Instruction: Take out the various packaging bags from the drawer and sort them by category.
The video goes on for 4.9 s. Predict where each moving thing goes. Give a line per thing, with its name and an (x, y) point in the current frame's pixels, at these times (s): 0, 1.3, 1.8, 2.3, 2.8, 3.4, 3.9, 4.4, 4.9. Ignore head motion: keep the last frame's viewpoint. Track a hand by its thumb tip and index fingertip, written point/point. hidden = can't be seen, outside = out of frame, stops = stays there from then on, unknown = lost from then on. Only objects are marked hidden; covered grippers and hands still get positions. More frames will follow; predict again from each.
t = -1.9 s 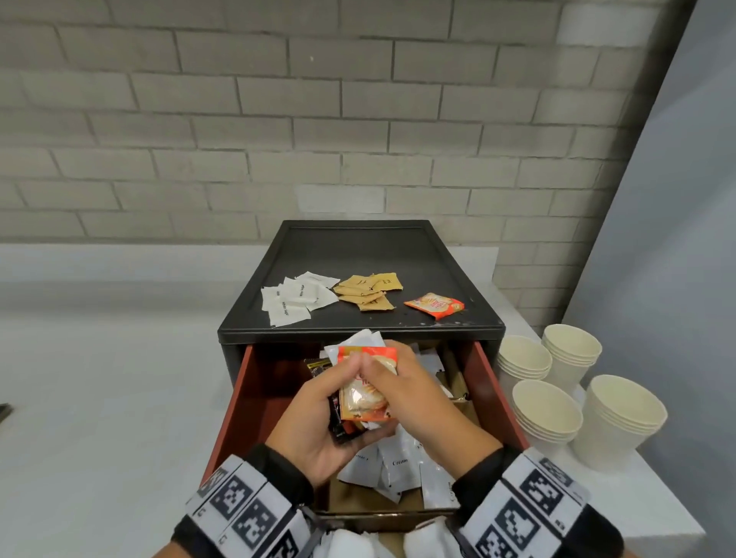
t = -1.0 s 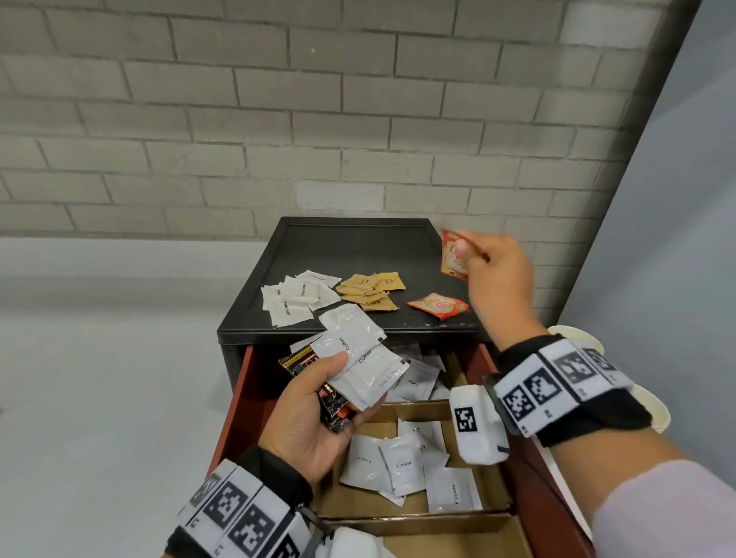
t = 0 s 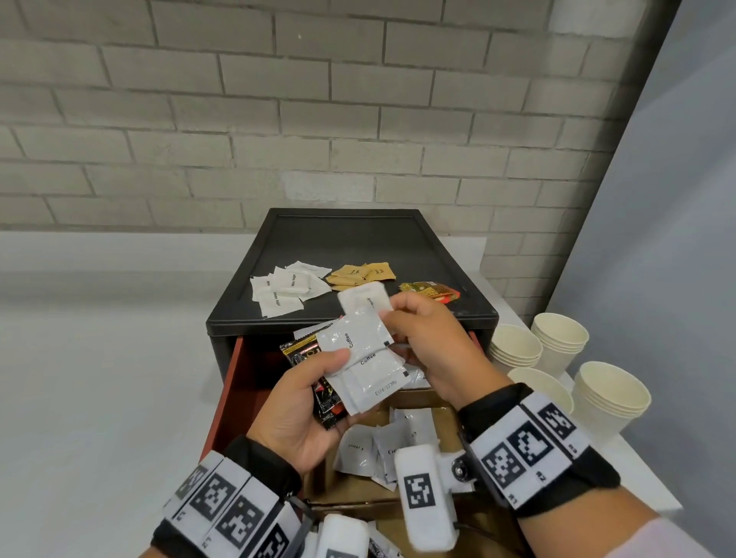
bunch of assorted sachets: (347, 362) (313, 348) (337, 362) (300, 349) (322, 361) (324, 361) (318, 359) (315, 359) (306, 356)
white coffee sachet: (355, 337) (312, 323) (356, 313) (399, 366) hidden hidden hidden hidden hidden
white coffee sachet: hidden hidden (358, 359) (320, 347) (345, 359) (359, 352) hidden hidden hidden
white coffee sachet: hidden hidden hidden hidden hidden hidden (359, 362) (357, 364) (402, 360)
left hand: (351, 356)/(364, 330) (320, 335)/(318, 309) (366, 369)/(365, 340) (316, 347)/(307, 325) (345, 361)/(342, 336) (355, 378)/(350, 348) (339, 375)/(327, 346) (343, 375)/(337, 344) (335, 367)/(322, 336)
right hand: (376, 312)/(372, 314) (317, 313)/(316, 300) (379, 314)/(361, 313) (416, 367)/(409, 359) (350, 351)/(355, 353) (375, 341)/(364, 349) (430, 359)/(415, 355) (359, 344)/(357, 343) (409, 353)/(404, 349)

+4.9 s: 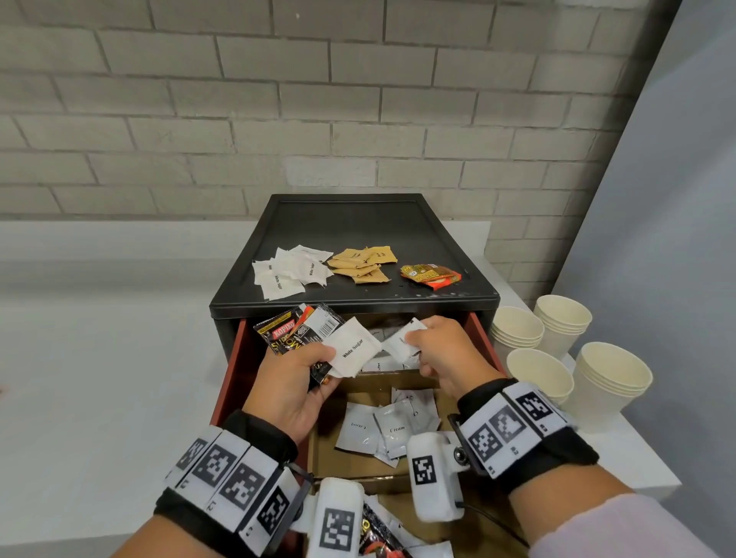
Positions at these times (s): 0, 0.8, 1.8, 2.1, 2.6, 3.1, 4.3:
bunch of assorted sachets: (308, 337) (298, 328) (276, 325) (272, 325) (285, 327) (282, 330) (297, 336)
white sugar sachet: (351, 346) (357, 281) (311, 259) (311, 259) (311, 259) (311, 259) hidden
black coffee sachet: (315, 328) (312, 322) (374, 333) (359, 329) hidden hidden hidden
white sugar sachet: hidden hidden (310, 324) (307, 327) (323, 333) (346, 295) (315, 262)
orange creamer sachet: hidden hidden (270, 314) (268, 316) (283, 320) (297, 330) (431, 246)
left hand: (336, 348)/(324, 318) (322, 330)/(312, 306) (301, 321)/(285, 299) (296, 321)/(276, 304) (310, 327)/(296, 310) (304, 325)/(299, 321) (295, 307)/(315, 301)
right hand: (410, 334)/(406, 331) (377, 278)/(367, 261) (388, 317)/(380, 316) (379, 325)/(372, 332) (345, 305)/(330, 326) (363, 273)/(355, 268) (450, 258)/(450, 251)

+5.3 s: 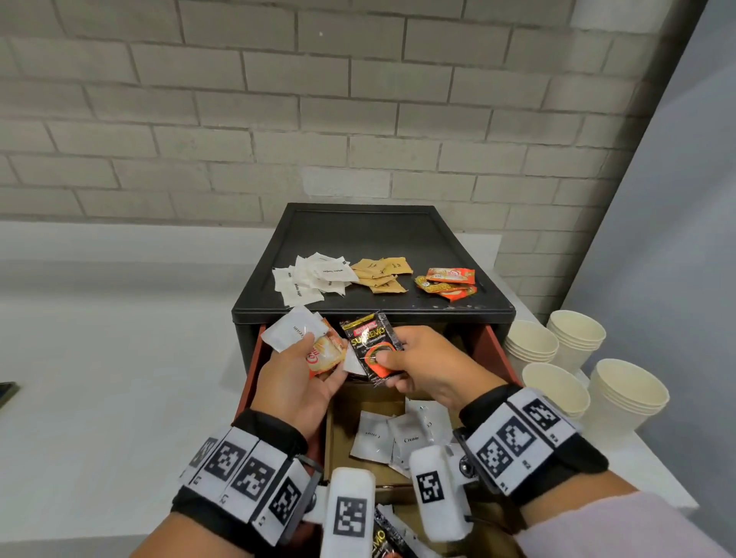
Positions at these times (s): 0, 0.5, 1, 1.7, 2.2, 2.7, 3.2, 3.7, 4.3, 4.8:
bunch of assorted sachets: (308, 342) (304, 341) (303, 340) (335, 349) (317, 343) (340, 355) (370, 379) (347, 364) hidden hidden
white cream sachet: hidden (335, 344) (334, 342) (379, 377) (403, 338) (445, 423) hidden hidden hidden hidden
white cream sachet: (293, 330) (289, 336) (285, 336) (333, 345) (311, 337) (335, 345) (378, 370) (433, 391) (429, 413) hidden
orange creamer sachet: (324, 353) hidden hidden hidden (339, 365) (349, 377) (368, 400) (347, 364) (409, 292) (421, 273)
left hand: (320, 333)/(324, 324) (325, 356)/(312, 326) (320, 353)/(304, 330) (358, 379)/(354, 341) (341, 363)/(327, 339) (352, 370)/(349, 349) (385, 402)/(391, 371) (364, 380)/(358, 348) (355, 354)/(357, 347) (359, 362)/(368, 349)
right hand: (374, 353)/(363, 345) (402, 366)/(388, 352) (383, 367)/(378, 361) (387, 372)/(369, 347) (411, 359)/(399, 334) (432, 355)/(413, 334) (375, 363)/(380, 362) (431, 361)/(416, 356) (435, 291)/(427, 284) (385, 324)/(378, 324)

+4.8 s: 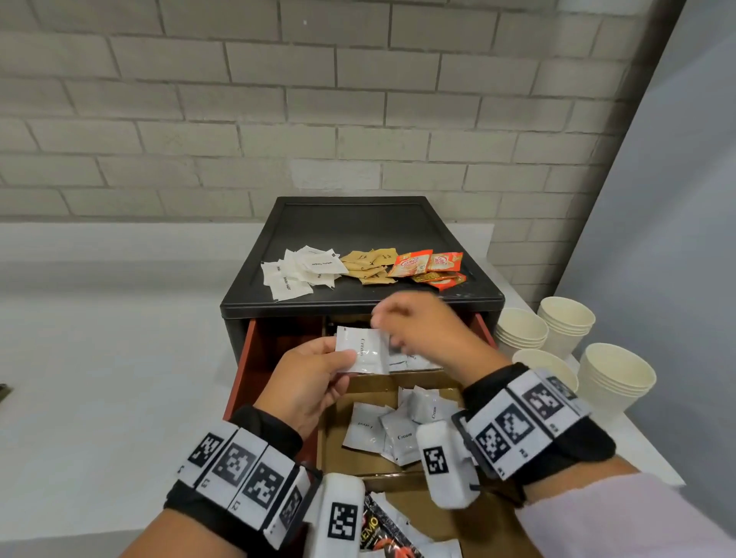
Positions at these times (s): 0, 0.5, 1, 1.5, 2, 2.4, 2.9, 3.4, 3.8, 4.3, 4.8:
white cream sachet: (362, 350) (414, 405) hidden hidden hidden hidden hidden hidden hidden hidden hidden
bunch of white and black sachets: (397, 532) (397, 532) outside outside outside outside outside outside outside outside outside
left hand: (349, 353)/(358, 339) (359, 356)/(364, 345) outside/(455, 530) outside/(413, 536) outside/(405, 535) outside/(369, 543) outside/(449, 530) outside/(384, 534) outside/(440, 500) outside/(499, 517) outside/(475, 539)
right hand: (374, 315)/(366, 314) (446, 313)/(426, 304) (520, 446)/(508, 400) (523, 443)/(509, 371) stops

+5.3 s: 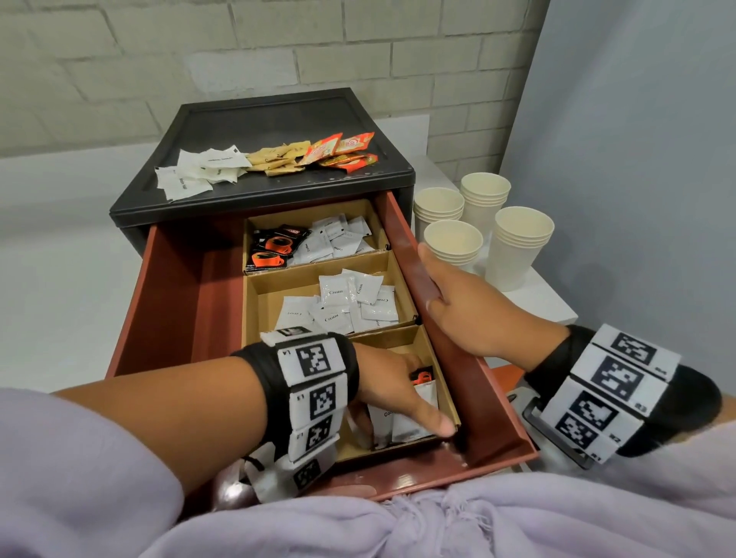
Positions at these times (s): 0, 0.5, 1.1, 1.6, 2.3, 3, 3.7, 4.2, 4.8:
bunch of white and black sachets: (403, 412) (408, 411) (346, 285) (266, 219) (258, 236) (275, 251) (274, 243) (268, 244) (262, 242)
white cream sachet: hidden hidden hidden (269, 209) (316, 235) hidden hidden hidden hidden
white cream sachet: hidden hidden hidden hidden hidden (280, 248) (302, 219) hidden hidden
black and orange coffee sachet: hidden hidden hidden hidden hidden (254, 218) (245, 221) (236, 221) (246, 221)
left hand: (454, 426)/(427, 374) (416, 436)/(425, 369) (367, 281)/(369, 260) (259, 193)/(272, 191) (255, 218)/(256, 208) (257, 224)/(291, 225) (276, 242)/(271, 221) (273, 244)/(263, 222) (269, 242)/(262, 218)
right hand: (427, 296)/(419, 238) (427, 296)/(417, 237) (419, 231)/(407, 197) (255, 217)/(243, 160) (315, 228)/(297, 211) (264, 246)/(273, 201) (292, 219)/(286, 210) (305, 230)/(301, 229) (261, 249)/(270, 229)

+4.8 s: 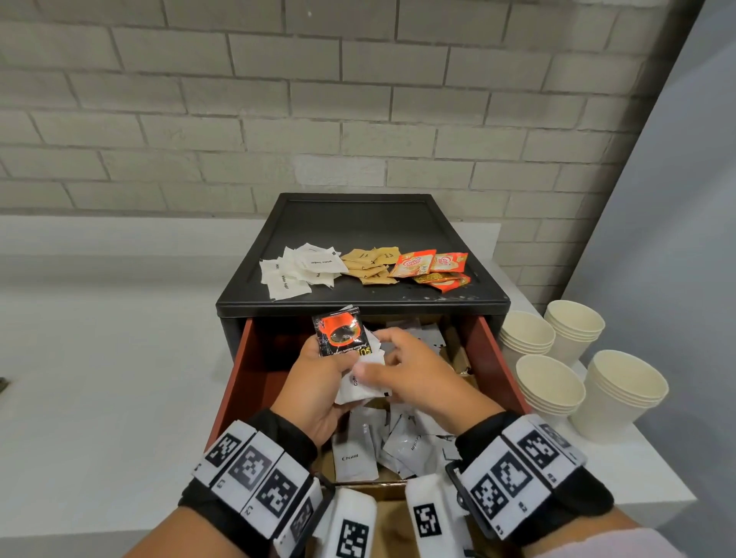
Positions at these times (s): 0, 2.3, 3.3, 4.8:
bunch of white and black sachets: (351, 354) (301, 352) (325, 358) (346, 364)
black and orange coffee sachet: (342, 333) (354, 344) (367, 335) (367, 335)
left hand: (358, 355)/(354, 328) (305, 353)/(293, 340) (323, 361)/(316, 348) (336, 351)/(340, 349)
right hand: (351, 365)/(360, 340) (374, 349)/(376, 352) (411, 344)/(406, 345) (362, 358)/(366, 365)

